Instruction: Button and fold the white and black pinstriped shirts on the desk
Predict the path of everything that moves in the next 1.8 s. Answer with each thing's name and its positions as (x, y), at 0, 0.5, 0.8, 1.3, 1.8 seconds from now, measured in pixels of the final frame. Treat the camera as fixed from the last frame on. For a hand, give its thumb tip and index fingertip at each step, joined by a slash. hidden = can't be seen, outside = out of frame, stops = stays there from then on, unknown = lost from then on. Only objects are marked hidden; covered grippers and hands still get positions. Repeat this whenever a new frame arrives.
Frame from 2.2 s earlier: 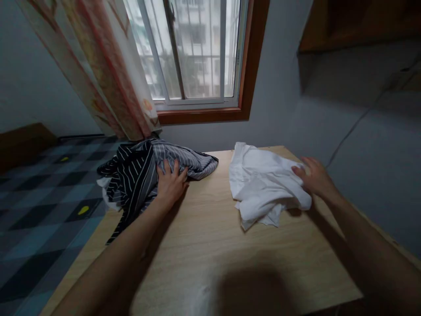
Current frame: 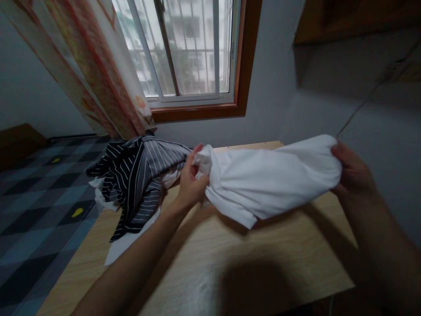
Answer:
white button-up shirt: (263, 182) (248, 179) (244, 179) (238, 141) (243, 213)
left hand: (209, 177)/(202, 147) (204, 186)/(204, 176) (211, 197)/(216, 185) (201, 143)/(203, 128) (190, 213)/(194, 201)

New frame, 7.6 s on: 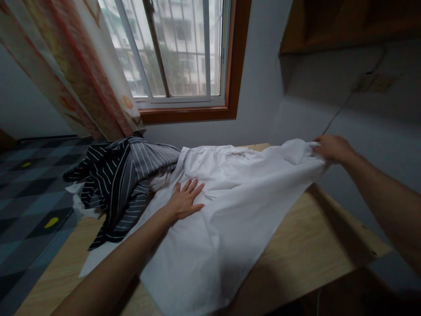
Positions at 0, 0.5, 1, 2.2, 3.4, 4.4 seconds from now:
white button-up shirt: (220, 206) (224, 208) (218, 207) (219, 212) (222, 211) (218, 218)
left hand: (204, 205)/(204, 185) (216, 199)/(214, 179) (252, 259)/(260, 231) (225, 201)/(225, 207) (234, 266)/(253, 245) (153, 220)/(142, 221)

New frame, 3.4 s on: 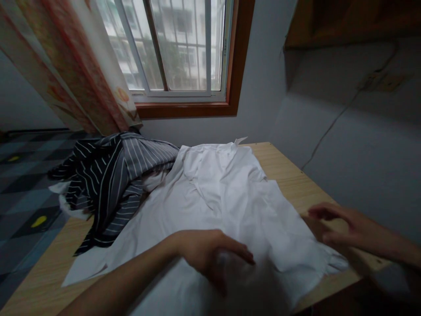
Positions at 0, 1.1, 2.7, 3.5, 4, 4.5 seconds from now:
white button-up shirt: (220, 215) (216, 222) (227, 224) (237, 223) (238, 218) (245, 218)
left hand: (233, 280)/(254, 256) (146, 224)/(134, 224) (181, 204)/(187, 191) (195, 188)/(199, 179) (208, 166)/(207, 164) (250, 186)/(253, 187)

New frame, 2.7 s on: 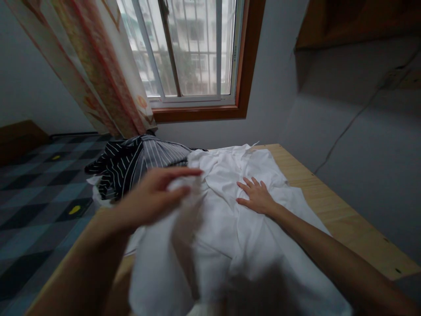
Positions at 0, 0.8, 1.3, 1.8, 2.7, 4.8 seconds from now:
white button-up shirt: (234, 219) (244, 220) (245, 215) (252, 216) (247, 215) (235, 216)
left hand: (193, 194)/(197, 184) (204, 184)/(209, 176) (217, 164)/(216, 163) (256, 183)/(259, 185) (239, 138)/(231, 149) (130, 142)/(125, 138)
right hand: (238, 199)/(238, 183) (224, 195)/(224, 180) (230, 191)/(230, 177) (246, 178)/(243, 174) (268, 167)/(269, 160) (231, 191)/(230, 182)

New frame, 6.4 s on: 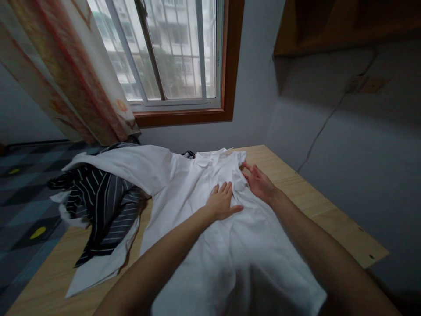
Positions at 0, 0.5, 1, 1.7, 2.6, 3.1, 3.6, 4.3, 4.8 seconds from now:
white button-up shirt: (218, 224) (212, 221) (210, 219) (208, 219) (218, 217) stops
left hand: (244, 208)/(235, 188) (228, 193)/(224, 173) (228, 193)/(220, 172) (198, 177)/(196, 173) (202, 184)/(193, 173) (203, 185)/(195, 174) unknown
right hand: (249, 165)/(240, 165) (218, 165)/(217, 165) (209, 164)/(208, 161) (211, 157)/(206, 158) (264, 155)/(269, 142) (267, 173)/(274, 166) (307, 112)/(303, 106) (293, 166)/(317, 156) (308, 164)/(303, 158)

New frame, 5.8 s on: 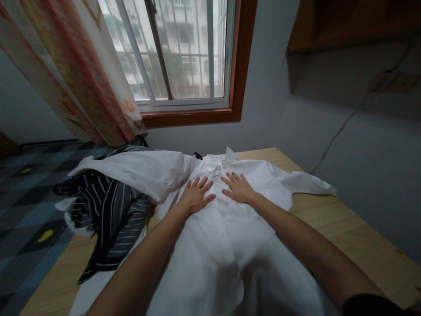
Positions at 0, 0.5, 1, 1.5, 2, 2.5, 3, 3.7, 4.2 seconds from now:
left hand: (215, 195)/(214, 183) (209, 160)/(209, 155) (208, 161)/(205, 166) (199, 160)/(200, 160) (192, 161)/(194, 158) (188, 164)/(191, 160) unknown
right hand: (222, 190)/(221, 177) (239, 151)/(240, 148) (236, 160)/(240, 164) (250, 163)/(251, 159) (252, 158)/(252, 154) (257, 166)/(255, 167) (226, 154)/(232, 146) (228, 173)/(229, 167) (223, 169)/(226, 166)

